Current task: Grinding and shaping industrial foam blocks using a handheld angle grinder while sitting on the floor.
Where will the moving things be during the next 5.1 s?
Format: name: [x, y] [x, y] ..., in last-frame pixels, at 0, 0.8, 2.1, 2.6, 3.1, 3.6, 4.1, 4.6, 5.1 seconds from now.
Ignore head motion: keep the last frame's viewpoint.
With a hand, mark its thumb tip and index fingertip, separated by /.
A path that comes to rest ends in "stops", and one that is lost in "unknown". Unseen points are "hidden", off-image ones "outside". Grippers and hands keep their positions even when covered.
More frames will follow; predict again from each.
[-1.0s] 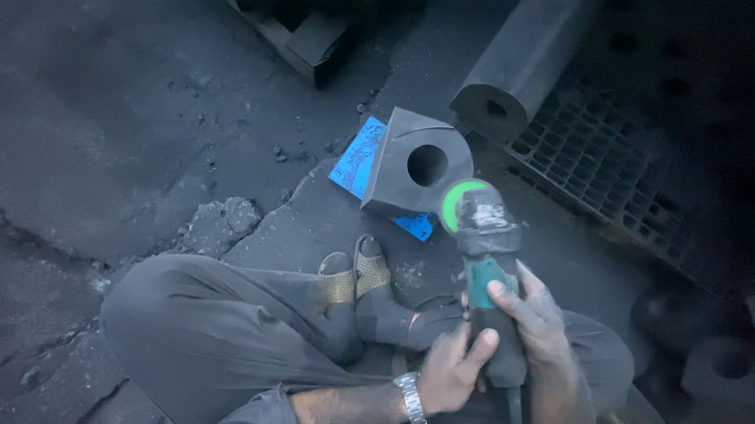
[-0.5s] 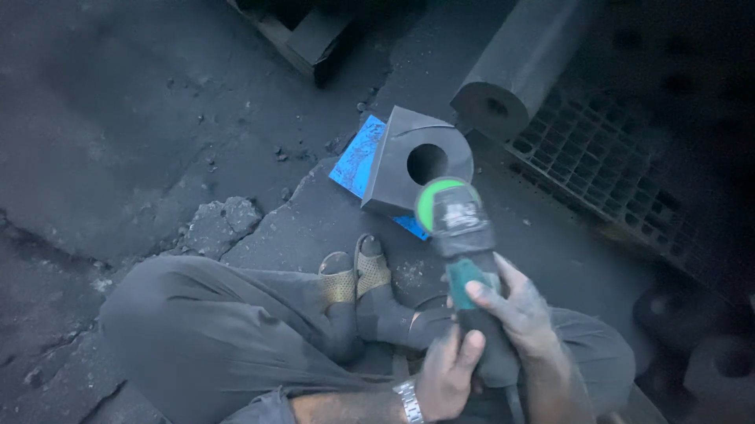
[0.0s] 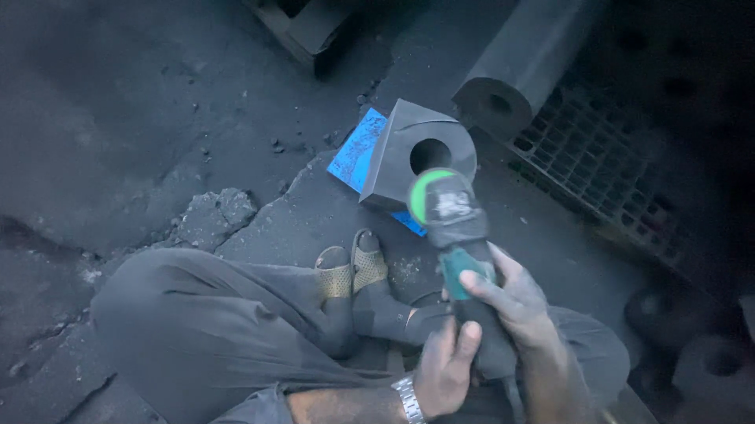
angle grinder with green disc: [464, 261] [547, 225] [486, 270] [484, 270] [476, 260] [470, 253] [585, 304] [554, 311] [508, 288]
dark gray foam block with round hole: [416, 157] [416, 157] [416, 157] [416, 157] [416, 157] [416, 157] [428, 173] [434, 181] [428, 179]
left hand: [477, 329]/[480, 333] [498, 279]/[479, 260] [485, 340]/[478, 336] [483, 342]/[479, 321] [479, 332]/[481, 317] [480, 324]/[486, 327] [472, 220]/[438, 180] [391, 223]/[418, 200] [452, 249]/[425, 232]
right hand: [469, 276]/[463, 254] [542, 233]/[531, 216] [487, 279]/[478, 259] [482, 279]/[482, 258] [479, 269]/[474, 249] [473, 267]/[468, 245] [589, 314]/[571, 278] [550, 317]/[526, 299] [508, 288]/[500, 273]

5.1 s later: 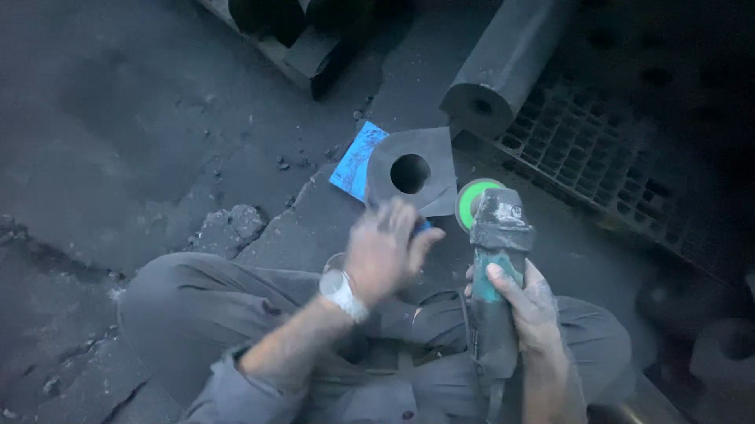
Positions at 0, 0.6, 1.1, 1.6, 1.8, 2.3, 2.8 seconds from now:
angle grinder with green disc: [495, 271] [479, 271] [482, 265] [493, 273] [467, 277] [481, 276] [471, 279]
left hand: [438, 237]/[414, 224] [481, 312]/[485, 336] [477, 308]/[494, 325] [487, 316]/[484, 342] [470, 329]/[482, 328] [475, 318]/[479, 344] [469, 323]/[479, 343]
right hand: [493, 270]/[488, 259] [472, 269]/[470, 266] [470, 268]/[472, 263] [483, 265]/[477, 262] [460, 274]/[461, 269] stops

